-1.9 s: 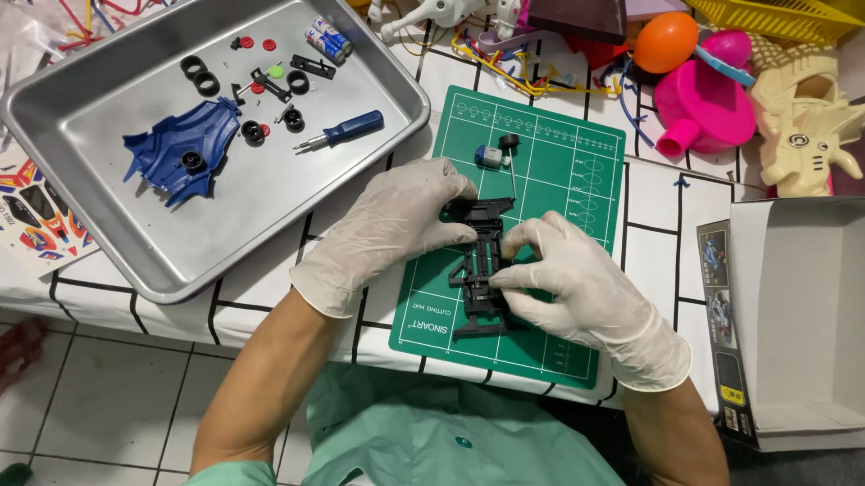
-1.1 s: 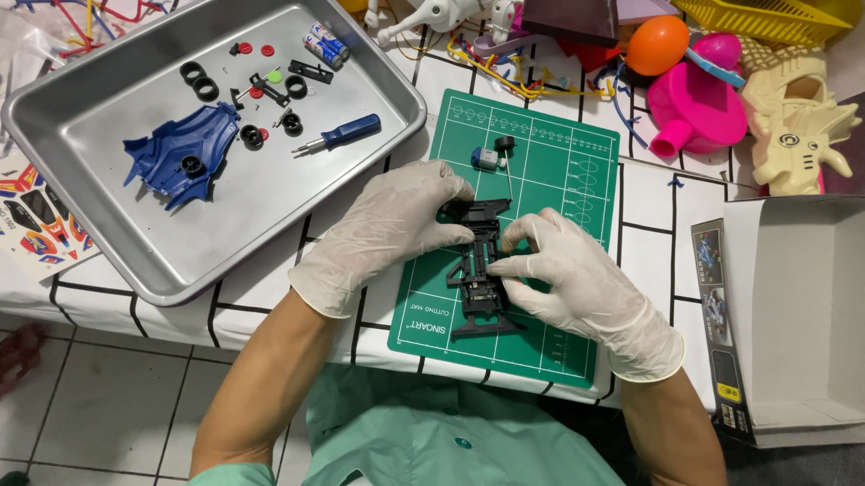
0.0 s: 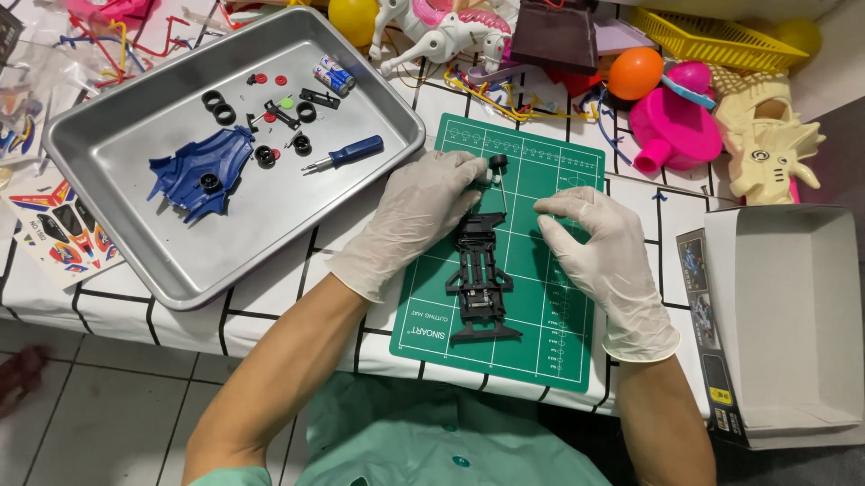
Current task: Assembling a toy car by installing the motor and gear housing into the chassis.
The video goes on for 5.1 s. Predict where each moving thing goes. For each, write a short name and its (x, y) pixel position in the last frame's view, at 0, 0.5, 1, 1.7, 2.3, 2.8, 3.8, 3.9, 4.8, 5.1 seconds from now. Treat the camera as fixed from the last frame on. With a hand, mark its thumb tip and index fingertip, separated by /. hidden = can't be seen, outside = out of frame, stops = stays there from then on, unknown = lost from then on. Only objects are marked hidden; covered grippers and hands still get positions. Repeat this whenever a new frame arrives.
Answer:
small blue and silver motor: (482, 175) (487, 180) (505, 220) (502, 246) (474, 296) (474, 296) (471, 301) (470, 301) hidden hidden
left hand: (473, 198)/(486, 167) (480, 198)/(490, 160) (495, 229)/(518, 182) (508, 255)/(519, 217) (480, 250)/(478, 242) (471, 283)/(479, 232) (473, 307)/(478, 236) (476, 306)/(479, 236) (469, 301)/(478, 245) (469, 302)/(476, 245)
right hand: (542, 216)/(532, 208) (542, 215)/(532, 207) (529, 232)/(522, 210) (506, 263)/(506, 242) (483, 299)/(477, 291) (480, 302)/(477, 295) (477, 300)/(474, 301) (478, 301)/(473, 302) (487, 291)/(472, 302) (488, 293)/(478, 308)

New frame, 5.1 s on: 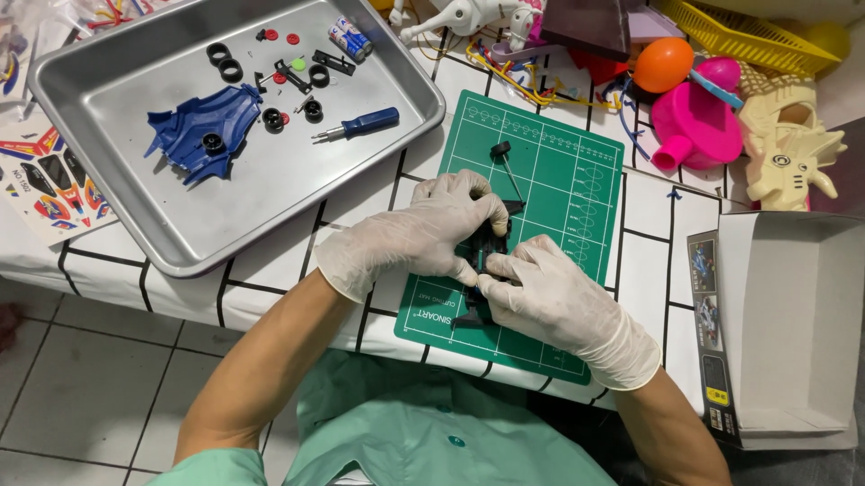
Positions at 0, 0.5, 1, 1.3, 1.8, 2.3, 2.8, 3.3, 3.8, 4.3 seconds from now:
left hand: (480, 287)/(491, 230) (476, 288)/(492, 230) (468, 285)/(495, 227) (469, 288)/(491, 228) (469, 287)/(490, 228) (485, 291)/(500, 221) (494, 295)/(498, 221) (492, 279)/(506, 209) stops
right hand: (503, 279)/(493, 294) (485, 288)/(487, 290) (485, 290)/(488, 294) (483, 292)/(490, 297) (484, 293)/(491, 296) (503, 284)/(494, 285) (517, 265)/(510, 260) (512, 270)/(507, 265) (508, 271)/(502, 267) (489, 282)/(493, 274)

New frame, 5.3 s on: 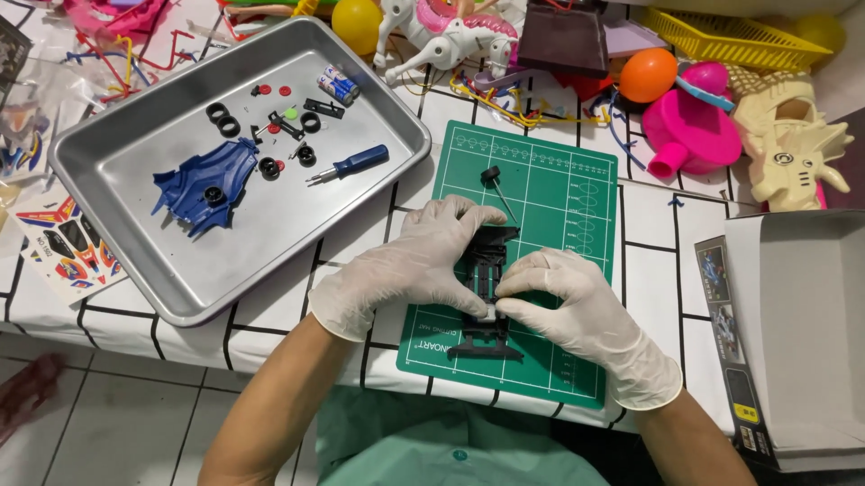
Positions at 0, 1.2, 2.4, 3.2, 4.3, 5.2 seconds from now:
black toy car chassis: (487, 288) (482, 290) (493, 249) (496, 235) stops
small blue and silver motor: (487, 312) hidden (492, 268) (492, 254) stops
metal axle with black wheel: (496, 188) (496, 188) (585, 209) (566, 243) (570, 259) (552, 265)
small green gear: (291, 113) (291, 113) (291, 113) (291, 113) hidden (505, 214)
left hand: (488, 321)/(503, 220) (486, 332)/(502, 229) (495, 279)/(495, 201) (482, 200)/(488, 173) (396, 127)/(405, 111) (501, 229)/(520, 212)
right hand: (498, 303)/(497, 295) (486, 316)/(486, 316) (573, 203)/(579, 176) (580, 248)/(570, 228) (582, 250)/(567, 239) (569, 263)/(560, 261)

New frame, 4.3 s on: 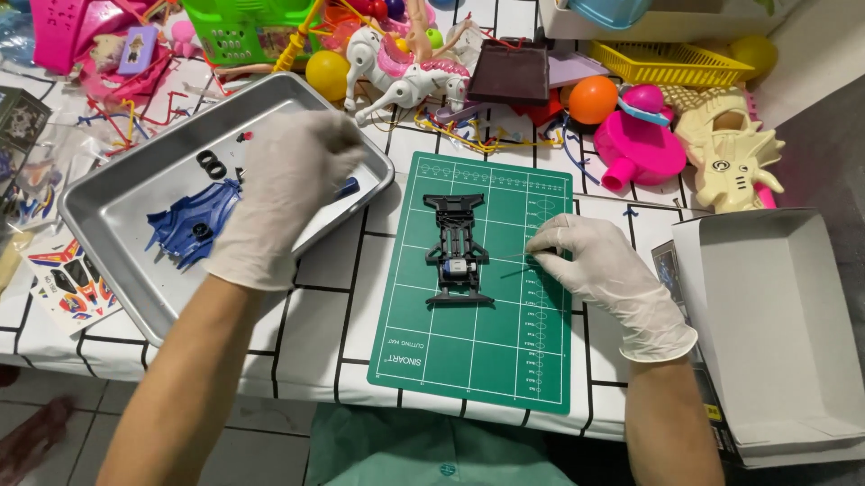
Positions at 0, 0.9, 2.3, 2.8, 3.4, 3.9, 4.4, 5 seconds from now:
metal axle with black wheel: (527, 267) (511, 270) (504, 271) stops
small green gear: hidden (451, 224) hidden hidden hidden hidden (471, 264) hidden
left hand: (358, 158)/(365, 144) (451, 241)/(468, 225) (468, 270)/(460, 262) (470, 275)/(465, 269) (468, 262)/(467, 270) (475, 261)/(470, 270) (459, 307)/(462, 259) (464, 291)/(466, 267)
right hand: (536, 257)/(522, 249) (526, 271)/(519, 270) (520, 272)/(512, 271) stops

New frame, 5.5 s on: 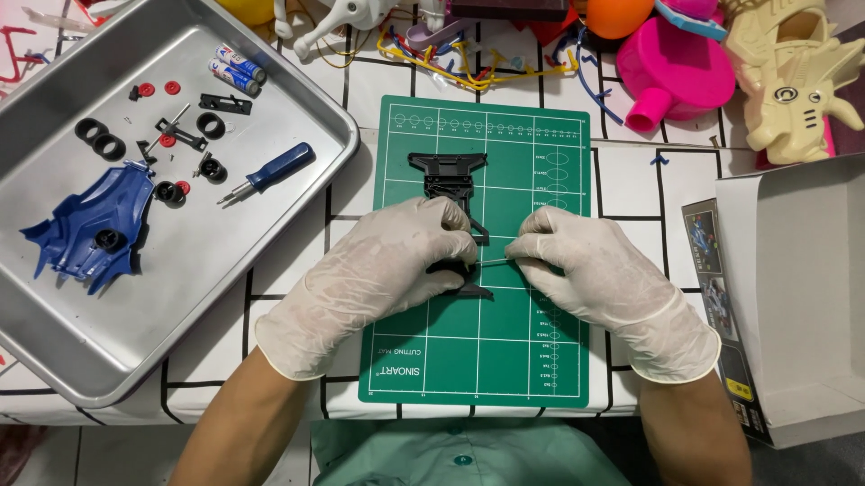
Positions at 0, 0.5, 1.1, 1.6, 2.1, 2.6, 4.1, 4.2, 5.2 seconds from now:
black toy car chassis: (454, 223) (455, 221) (461, 220) (459, 221) (454, 220) (453, 220) (446, 220) (446, 220) (432, 216)
metal axle with black wheel: (501, 261) (499, 258) (499, 262) (493, 263) (492, 266) (485, 266) (474, 268) (474, 268) (466, 261)
left hand: (461, 286)/(466, 265) (463, 280)/(463, 263) (474, 267)/(465, 263) (456, 264)/(458, 259) (440, 251)/(443, 264) (445, 258)/(435, 268) (436, 259)/(442, 273) (436, 260)/(442, 273) (431, 277)/(427, 244)
right hand: (520, 257)/(513, 259) (522, 253)/(513, 256) (512, 262)/(508, 258) (501, 264)/(506, 258) (506, 257)/(503, 259) (495, 262)/(490, 261) (491, 264)/(489, 270) (490, 264)/(486, 268) (487, 259)/(475, 264)

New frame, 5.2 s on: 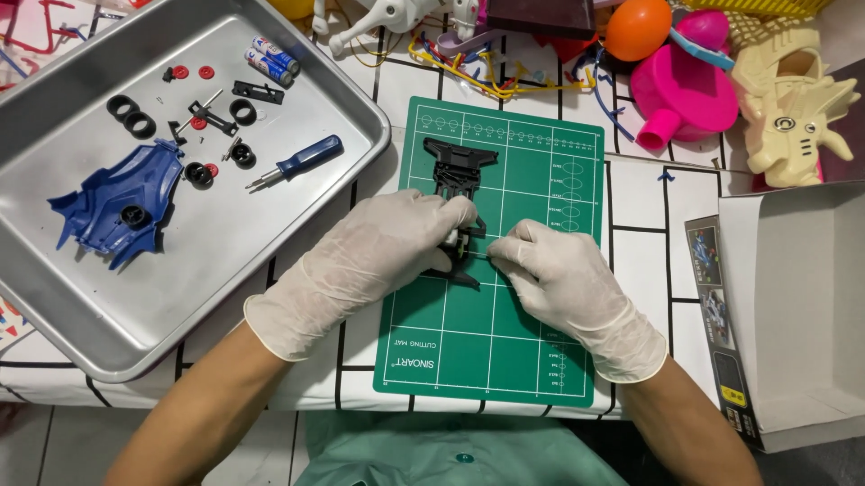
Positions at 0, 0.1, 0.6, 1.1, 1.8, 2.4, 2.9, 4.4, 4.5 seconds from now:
black toy car chassis: (456, 209) (455, 207) (454, 206) (456, 206) (454, 209) (461, 212) (464, 209) (464, 183) (462, 181)
small blue and silver motor: hidden hidden hidden hidden hidden hidden (457, 234) (454, 219) (452, 217)
metal axle with black wheel: (484, 255) (484, 253) (481, 252) (483, 255) (478, 256) (481, 252) (484, 249) (507, 238) (506, 235)
small green gear: (464, 248) (464, 246) hidden hidden hidden hidden (475, 247) (483, 233) (481, 230)
left hand: (450, 269)/(449, 236) (451, 268)/(448, 235) (448, 266)/(445, 234) (461, 266)/(445, 246) (464, 259)/(459, 239) (458, 271)/(456, 247) (454, 307)/(447, 160) (480, 247)/(461, 174) (478, 245)/(458, 169)
right hand: (504, 255)/(493, 258) (506, 253)/(494, 259) (509, 252)/(495, 257) (499, 252)/(491, 261) (500, 253)/(493, 264) (484, 256)/(477, 258) (490, 258)/(486, 241) (508, 246)/(499, 227) (509, 247)/(500, 222)

